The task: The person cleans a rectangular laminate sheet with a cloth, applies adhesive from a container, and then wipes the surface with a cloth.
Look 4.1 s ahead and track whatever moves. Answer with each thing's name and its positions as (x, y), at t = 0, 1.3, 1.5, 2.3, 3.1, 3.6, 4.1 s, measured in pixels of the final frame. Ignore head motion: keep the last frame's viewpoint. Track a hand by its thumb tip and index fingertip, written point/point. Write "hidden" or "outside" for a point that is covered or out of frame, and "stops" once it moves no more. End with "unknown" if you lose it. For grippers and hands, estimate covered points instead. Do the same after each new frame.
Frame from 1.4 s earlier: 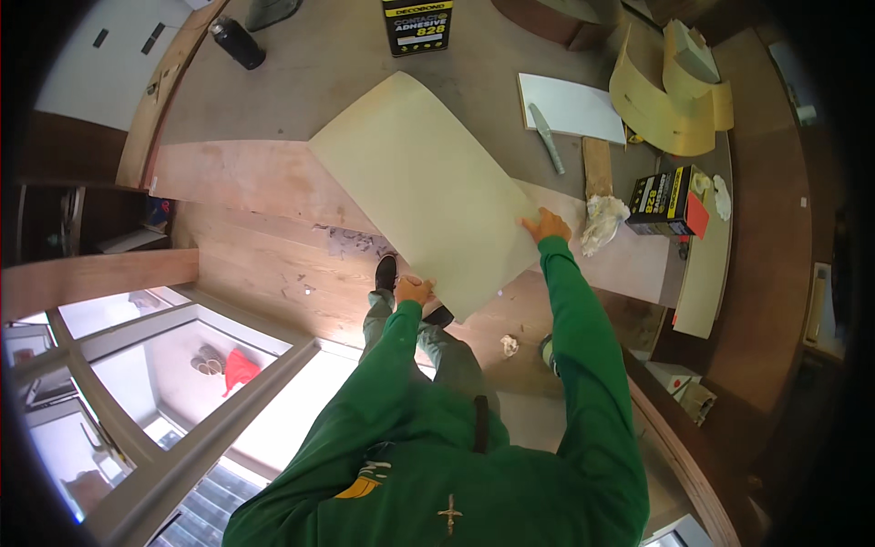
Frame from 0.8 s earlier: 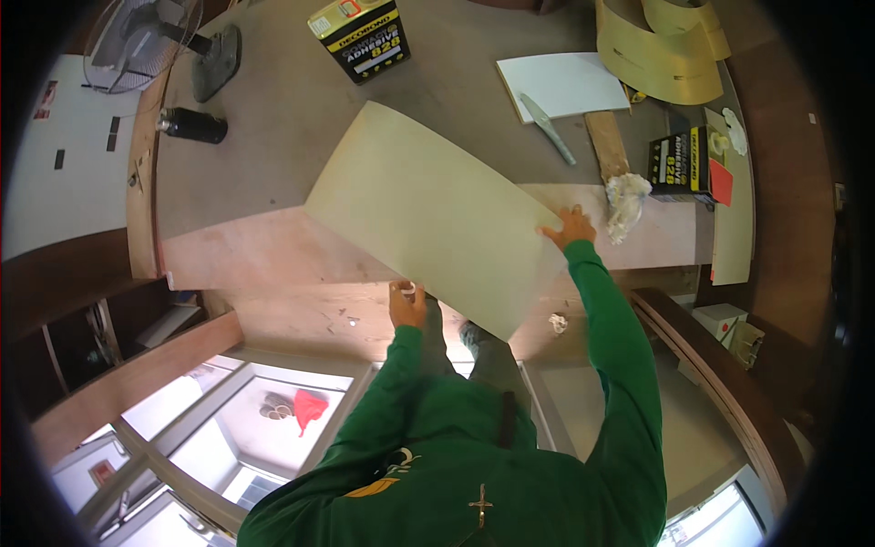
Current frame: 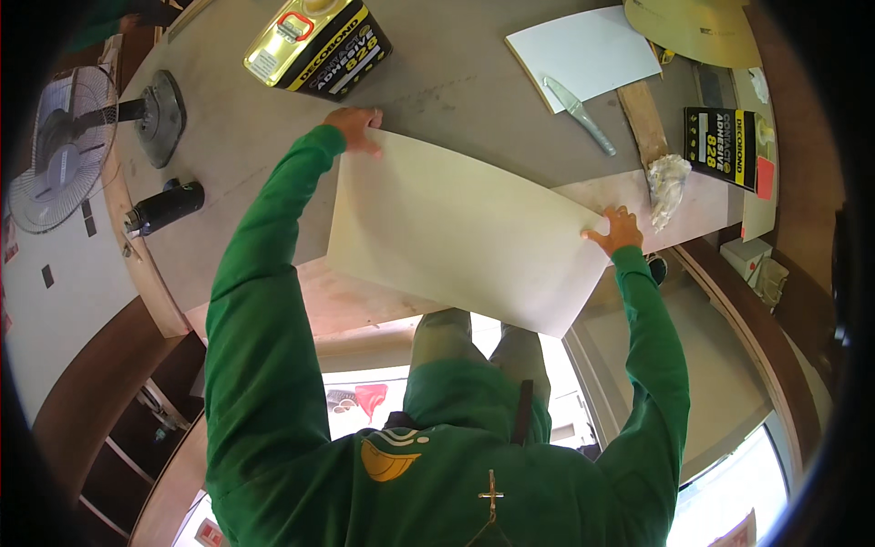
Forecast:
rectangular beige laminate sheet: (458, 230) (479, 235) (493, 230) stops
round white cloth: (759, 85) (759, 85) (759, 85) (759, 85) (746, 67) (777, 89) (650, 236)
left hand: (375, 156)/(371, 129) (408, 194)/(406, 170) (386, 190)/(379, 168) (445, 217)/(429, 197) (540, 228)/(519, 223) (536, 246)/(532, 247) (517, 258)/(504, 267)
right hand: (586, 236)/(607, 216) (605, 195)/(627, 191) (665, 182)/(690, 180) (720, 254)/(727, 253) (743, 78)/(749, 70) (783, 101)/(777, 91) (650, 244)/(646, 225)

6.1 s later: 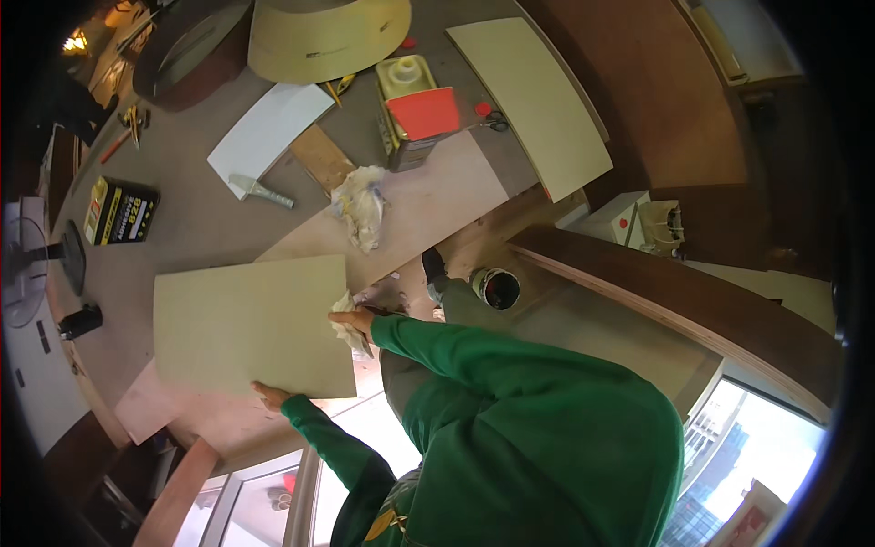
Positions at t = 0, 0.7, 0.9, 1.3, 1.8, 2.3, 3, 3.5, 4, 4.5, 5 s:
rectangular beige laminate sheet: (253, 328) (305, 102) (473, 24) (577, 108) (533, 113) (529, 97) (534, 105) stops
round white cloth: (351, 324) (538, 242) (599, 240) (636, 211) (616, 188) (579, 93) (543, 28) (584, 108) (509, 26) (501, 39) (557, 94)
left hand: (250, 378)/(268, 386) (299, 228)/(298, 226) (453, 111)/(431, 116) (563, 121)/(540, 128) (518, 140)/(501, 149) (527, 117)/(523, 103) (532, 113)/(528, 102) (534, 125)/(531, 115) (542, 130)/(535, 114) (547, 127)/(538, 118) (534, 122)/(533, 116)
right hand: (332, 314)/(330, 316) (502, 208)/(488, 198) (580, 199)/(556, 191) (616, 211)/(600, 206) (595, 201)/(588, 209) (553, 141)/(555, 112) (519, 37)/(523, 23) (563, 164)/(564, 134) (488, 50)/(486, 26) (485, 67)/(476, 46) (540, 123)/(538, 101)

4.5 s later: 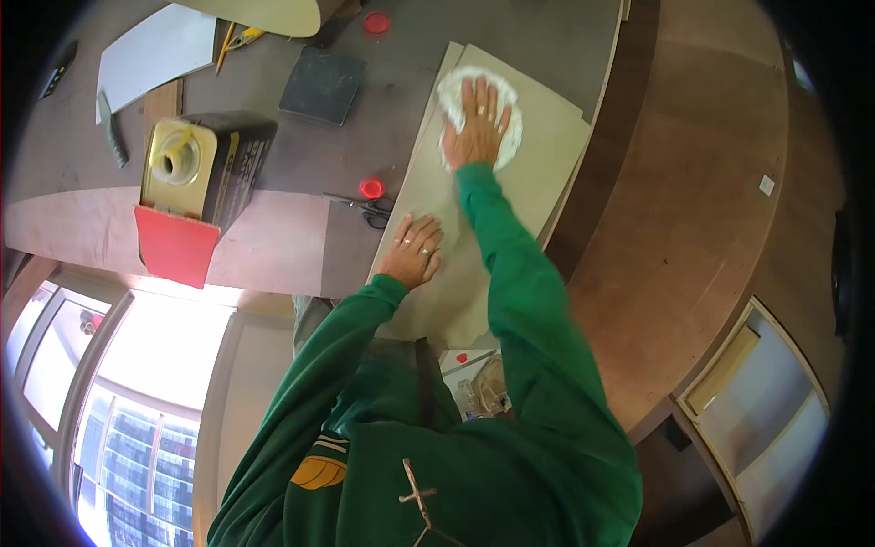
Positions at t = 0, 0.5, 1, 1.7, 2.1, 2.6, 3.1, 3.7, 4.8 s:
round white cloth: (480, 118) (470, 237) (469, 217) (513, 151) (500, 164) (472, 288) (439, 306) (444, 307) (479, 264)
left hand: (439, 254)/(441, 235) (429, 236)/(432, 231) (361, 224)/(356, 219) (337, 215)/(330, 201) (338, 213)/(331, 198) (333, 214)/(326, 201) (365, 252)/(368, 241) (427, 521)/(444, 525) (438, 216)/(448, 200)
right hand: (449, 118)/(467, 82) (451, 232)/(476, 207) (448, 211)/(497, 196) (497, 128)/(532, 114) (474, 146)/(505, 124) (461, 270)/(491, 263) (432, 287)/(461, 286) (434, 288)/(465, 288) (465, 244)/(496, 229)

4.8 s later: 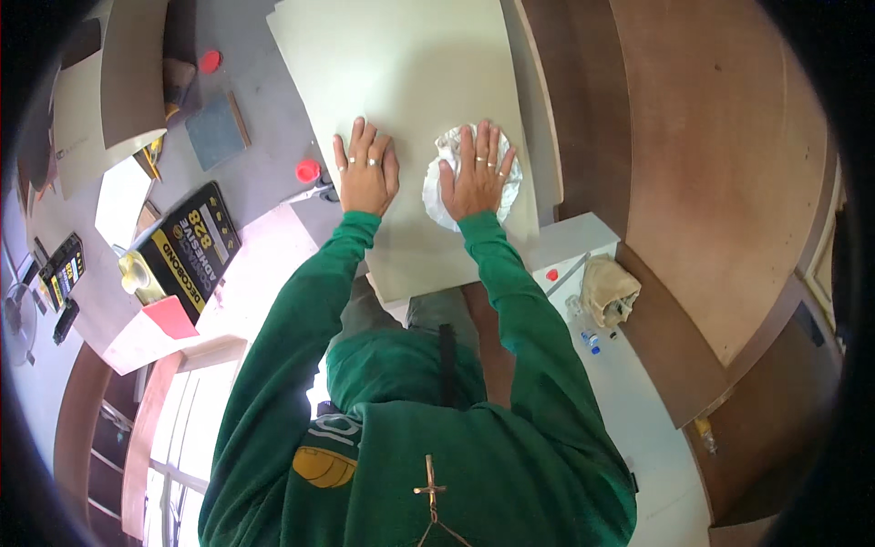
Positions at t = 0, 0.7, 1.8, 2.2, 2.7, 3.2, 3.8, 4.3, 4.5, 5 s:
round white cloth: (472, 176) (459, 27) (427, 4) (434, 238) (343, 41) (398, 248) (367, 124) (488, 237) (444, 236) (427, 42)
left hand: (389, 155)/(386, 134) (397, 149)/(394, 132) (403, 145)/(395, 126) (302, 221)/(293, 211) (287, 232)/(276, 225) (289, 228)/(278, 222) (291, 222)/(281, 215) (288, 223)/(277, 217) (291, 229)/(280, 223) (296, 226)/(283, 219)
right hand: (443, 164)/(468, 129) (423, 9)/outside outside (414, 231)/(425, 197) (305, 25)/outside (383, 240)/(385, 207) (339, 104)/(351, 68) (488, 209)/(517, 198) (437, 209)/(458, 185) (403, 20)/outside

